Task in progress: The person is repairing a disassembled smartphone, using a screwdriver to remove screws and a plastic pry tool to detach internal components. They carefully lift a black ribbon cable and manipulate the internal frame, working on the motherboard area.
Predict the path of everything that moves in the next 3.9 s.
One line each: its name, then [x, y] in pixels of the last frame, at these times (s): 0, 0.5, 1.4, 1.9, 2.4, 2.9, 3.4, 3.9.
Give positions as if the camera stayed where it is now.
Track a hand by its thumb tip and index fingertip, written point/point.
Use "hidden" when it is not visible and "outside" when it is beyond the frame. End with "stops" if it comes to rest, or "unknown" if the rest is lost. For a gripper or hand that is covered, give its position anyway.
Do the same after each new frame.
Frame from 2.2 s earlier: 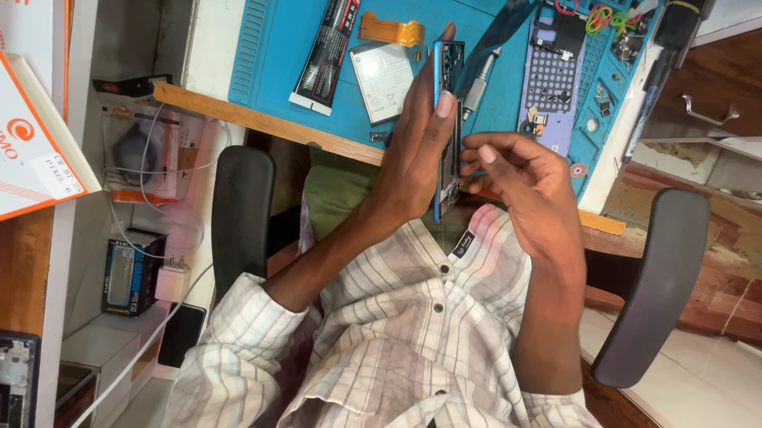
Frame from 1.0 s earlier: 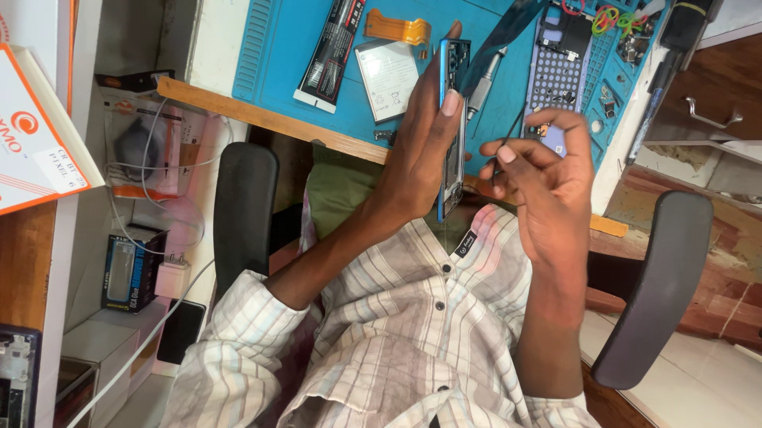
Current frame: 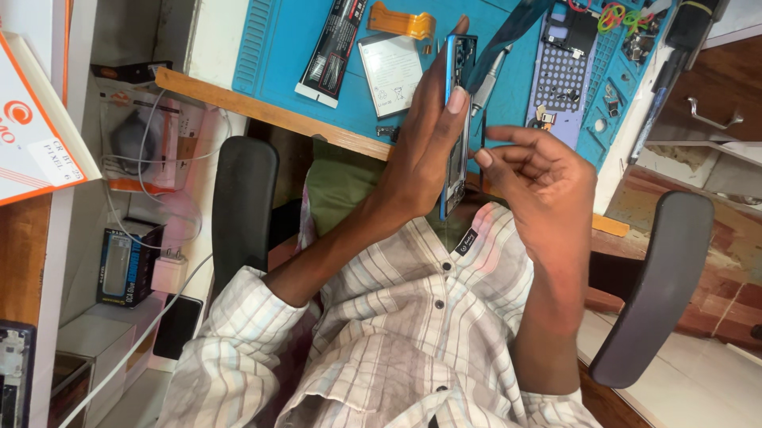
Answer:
thin black strip: [483, 138] [473, 126] hidden hidden hidden hidden hidden hidden
right hand: [486, 160]/[490, 134] [485, 142]/[478, 135] [475, 129]/[483, 125] [474, 129]/[483, 122] [476, 132]/[483, 112] [478, 130]/[482, 111] [482, 134]/[483, 108] [474, 139]/[479, 111]

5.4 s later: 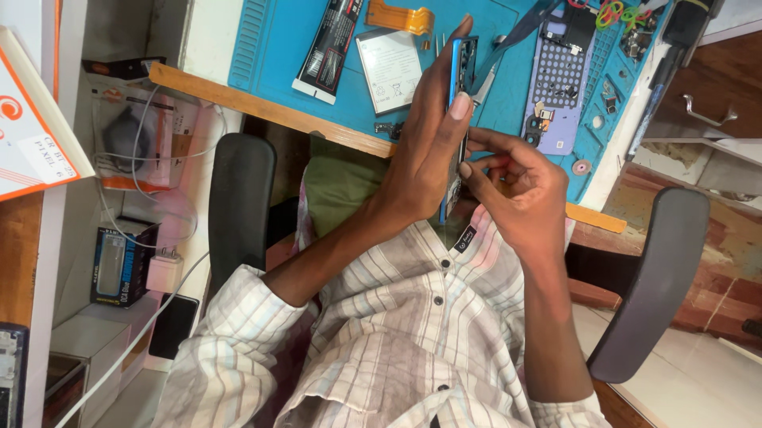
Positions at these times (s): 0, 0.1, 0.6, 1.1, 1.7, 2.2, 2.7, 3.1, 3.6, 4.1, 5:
blue smartphone chassis with black film flap: [457, 130] [456, 129] [455, 129] [456, 134] [457, 140] [458, 138] [460, 144] [462, 147] [457, 146] [457, 146] [452, 135]
left hand: [458, 103]/[453, 40] [456, 101]/[452, 39] [454, 103]/[450, 41] [456, 103]/[458, 37] [458, 108]/[460, 49] [455, 105]/[458, 44] [463, 113]/[467, 53] [467, 123]/[472, 52] [459, 114]/[460, 54] [460, 113]/[462, 55] [444, 96]/[447, 45]
right hand: [464, 171]/[470, 134] [462, 168]/[472, 135] [472, 168]/[476, 147] [467, 160]/[475, 149] [472, 117]/[486, 111] [479, 130]/[472, 107] [476, 129]/[475, 119] [480, 119]/[477, 126] [466, 156]/[472, 112] [468, 145]/[469, 129] [470, 153]/[471, 122]

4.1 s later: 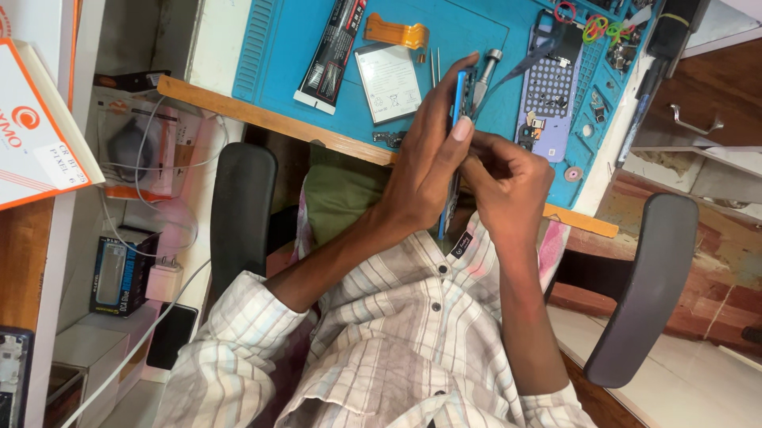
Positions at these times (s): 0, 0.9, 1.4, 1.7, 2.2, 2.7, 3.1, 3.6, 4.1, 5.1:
blue smartphone chassis with black film flap: [455, 153] [450, 142] [458, 131] [482, 155] [489, 159] [500, 153] [508, 151] [512, 149] [492, 135] [419, 70]
thin black strip: hidden hidden [545, 136] hidden hidden hidden hidden hidden [559, 157] [617, 158]
left hand: [457, 121]/[458, 67] [442, 106]/[444, 57] [421, 81]/[487, 85] [456, 106]/[493, 102] [473, 162]/[495, 98] [487, 157]/[494, 89] [497, 158]/[497, 87] [502, 158]/[504, 86] [486, 127]/[482, 81] [408, 58]/[402, 25]
right hand: [465, 152]/[466, 136] [468, 160]/[468, 130] [529, 139]/[540, 100] [475, 165]/[519, 92] [488, 151]/[522, 106] [499, 135]/[519, 104] [513, 126]/[522, 113] [517, 128]/[527, 110] [583, 135]/[571, 119] [609, 123]/[613, 107]

